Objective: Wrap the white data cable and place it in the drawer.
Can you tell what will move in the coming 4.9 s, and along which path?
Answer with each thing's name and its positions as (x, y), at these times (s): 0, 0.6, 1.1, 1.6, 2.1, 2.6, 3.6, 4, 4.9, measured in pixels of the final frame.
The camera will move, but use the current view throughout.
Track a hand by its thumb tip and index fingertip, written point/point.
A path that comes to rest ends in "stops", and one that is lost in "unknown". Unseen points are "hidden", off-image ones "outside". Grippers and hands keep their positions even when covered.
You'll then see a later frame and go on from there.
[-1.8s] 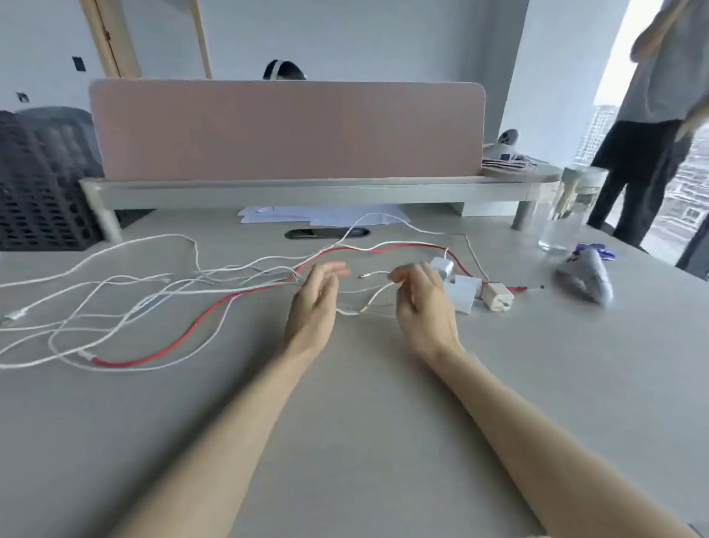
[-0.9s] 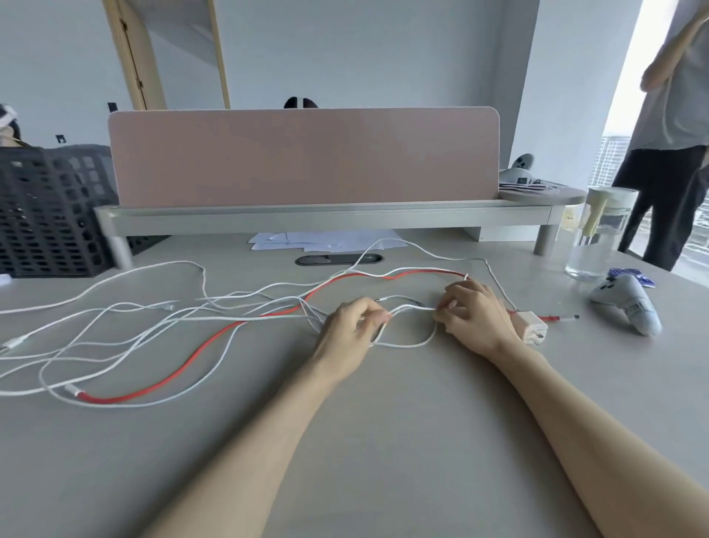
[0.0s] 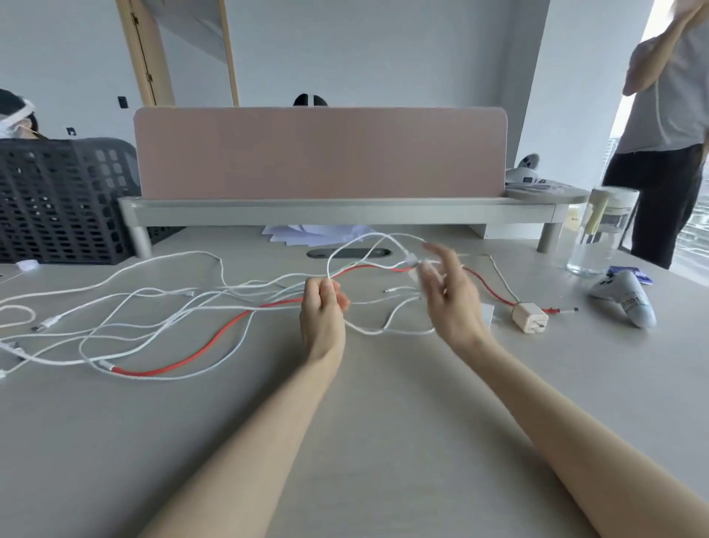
white data cable with charger: (382, 236) (425, 276) (405, 285) (395, 304) (401, 283) (418, 288) (392, 314) (381, 315) (409, 290)
left hand: (324, 283)/(339, 293) (348, 297)/(363, 293) (349, 301)/(344, 255) (347, 281)/(355, 254) (378, 302)/(372, 310) (398, 317)/(385, 324) (350, 265)/(353, 286) (345, 274)/(355, 293) (394, 318)/(370, 332)
right hand: (423, 267)/(419, 251) (435, 264)/(423, 265) (413, 272)/(403, 276) (390, 285)/(380, 291) (410, 265)/(394, 283) (417, 270)/(421, 274) (395, 311)/(373, 299) (382, 307)/(371, 298) (407, 286)/(419, 280)

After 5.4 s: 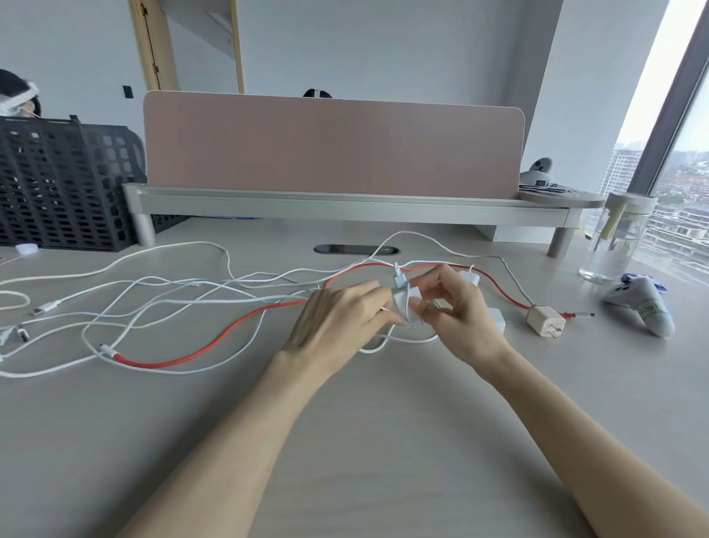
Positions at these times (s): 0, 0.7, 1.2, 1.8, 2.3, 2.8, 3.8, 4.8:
white data cable with charger: (403, 300) (391, 309) (391, 304) (407, 282) (434, 279) (409, 317) (420, 270) (406, 323)
left hand: (401, 311)/(375, 314) (368, 267)/(378, 271) (369, 268)/(378, 277) (371, 314)/(401, 312) (418, 321)/(399, 331) (392, 294)/(382, 300) (387, 308)/(399, 297) (394, 298)/(373, 298)
right hand: (414, 301)/(413, 295) (399, 307)/(400, 301) (402, 303)/(404, 294) (414, 283)/(422, 272) (434, 279)/(442, 273) (416, 311)/(401, 304) (433, 276)/(431, 263) (418, 314)/(400, 310)

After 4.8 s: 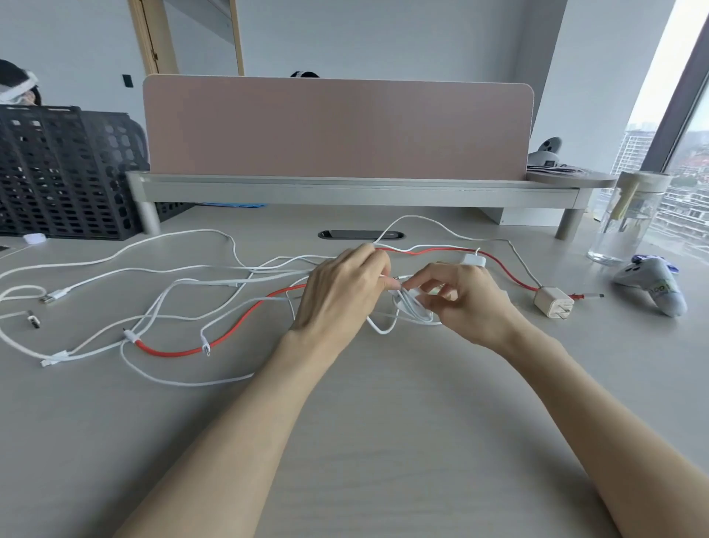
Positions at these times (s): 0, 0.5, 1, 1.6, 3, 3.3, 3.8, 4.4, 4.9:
white data cable with charger: (412, 305) (417, 311) (414, 302) (444, 251) (412, 290) (427, 262) (432, 257) (444, 267) (421, 278)
left hand: (400, 280)/(378, 280) (390, 278)/(398, 286) (380, 265)/(388, 269) (423, 301)/(414, 305) (385, 288)/(393, 295) (392, 306)/(404, 310) (400, 295)/(404, 294) (409, 270)/(411, 261) (385, 251)/(399, 270)
right hand: (424, 296)/(405, 292) (436, 310)/(413, 299) (426, 302)/(412, 288) (454, 261)/(472, 250) (422, 295)/(406, 275) (432, 274)/(425, 243) (440, 254)/(433, 232) (463, 287)/(442, 251) (432, 289)/(413, 258)

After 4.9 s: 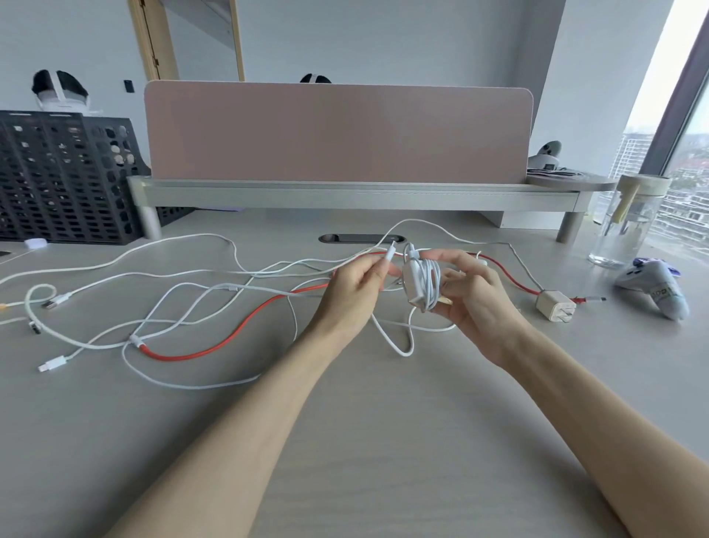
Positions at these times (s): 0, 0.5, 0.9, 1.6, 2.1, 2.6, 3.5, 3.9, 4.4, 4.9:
white data cable with charger: (422, 282) (414, 300) (421, 302) (413, 317) (408, 324) (411, 312) (412, 304) (404, 301) stops
left hand: (386, 255)/(401, 274) (389, 271)/(389, 291) (403, 268)/(419, 279) (397, 276)/(401, 284) (377, 251)/(381, 262) (379, 241)/(377, 247) (399, 273)/(407, 269) (426, 289)/(396, 271) (392, 273)/(397, 278) (384, 256)/(378, 276)
right hand: (433, 293)/(414, 262) (425, 299)/(408, 280) (437, 309)/(412, 284) (432, 314)/(398, 299) (425, 317)/(393, 305) (430, 310)/(399, 294) (431, 310)/(406, 287) (414, 303)/(410, 265) (411, 294)/(394, 273) (418, 298)/(388, 267)

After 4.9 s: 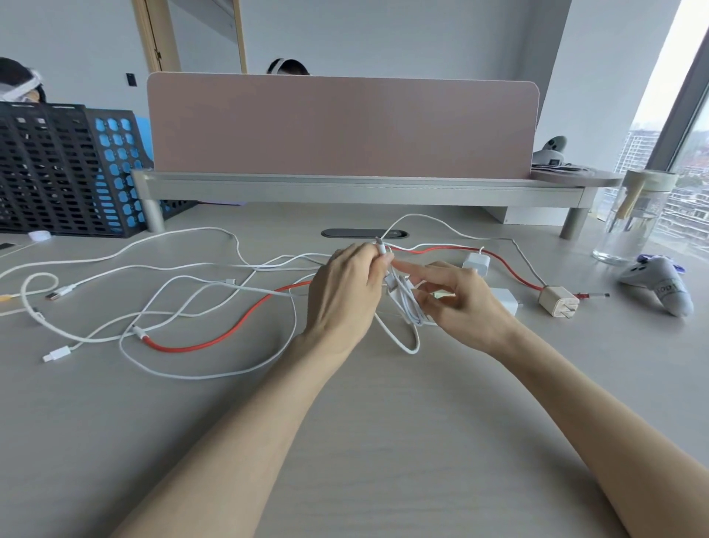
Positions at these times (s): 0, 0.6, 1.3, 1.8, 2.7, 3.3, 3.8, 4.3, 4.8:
white data cable with charger: (404, 298) (406, 306) (413, 275) (404, 274) (410, 302) (556, 299) outside outside outside
left hand: (387, 249)/(381, 270) (328, 219)/(343, 236) (393, 256)/(402, 261) (407, 266)/(414, 266) (411, 285)/(425, 305) (541, 288)/(542, 291) outside outside outside
right hand: (421, 292)/(391, 260) (429, 303)/(389, 278) (427, 280)/(411, 261) (425, 289)/(400, 259) (447, 243)/(441, 235) (574, 279)/(554, 277) outside outside outside

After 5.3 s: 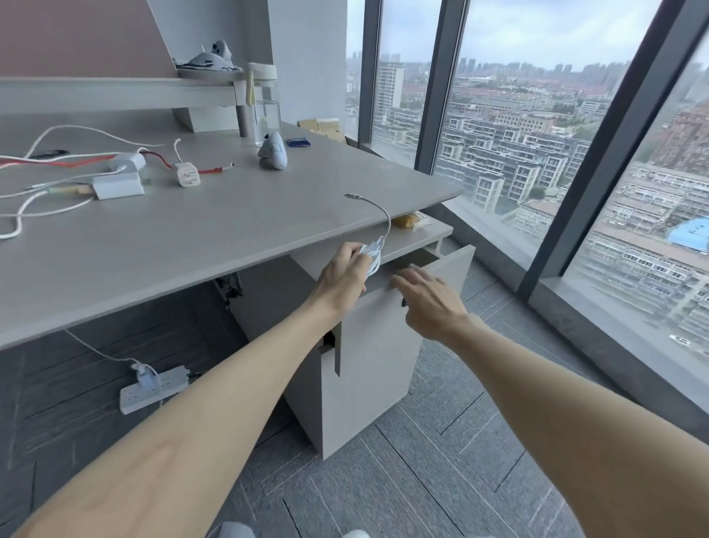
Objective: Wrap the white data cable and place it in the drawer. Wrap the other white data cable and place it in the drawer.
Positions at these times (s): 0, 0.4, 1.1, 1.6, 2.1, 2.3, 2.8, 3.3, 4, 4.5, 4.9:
white data cable with charger: (372, 256) (383, 277) (441, 349) (464, 319) hidden hidden hidden hidden hidden hidden hidden
white data cable with yellow connector and charger: (17, 231) (17, 231) (17, 231) (17, 231) (17, 231) (17, 231) (17, 231) outside outside outside outside
gray cabinet drawer: (401, 311) (429, 335) (461, 353) (462, 356) (442, 311) (442, 311) hidden hidden hidden hidden hidden
left hand: (376, 250)/(375, 253) (392, 271)/(383, 274) (432, 350)/(420, 346) (407, 284)/(417, 291) (216, 170)/(232, 177) (88, 148)/(107, 181) (21, 186)/(13, 168) (19, 201)/(21, 199) outside outside outside
right hand: (416, 297)/(391, 270) (445, 303)/(438, 317) (493, 294)/(472, 297) (482, 296)/(463, 294) (306, 209)/(292, 205) (213, 168)/(204, 171) (91, 173)/(111, 164) (86, 191)/(76, 170) outside/(18, 121) (10, 107)/(18, 127) (58, 172)/(78, 165)

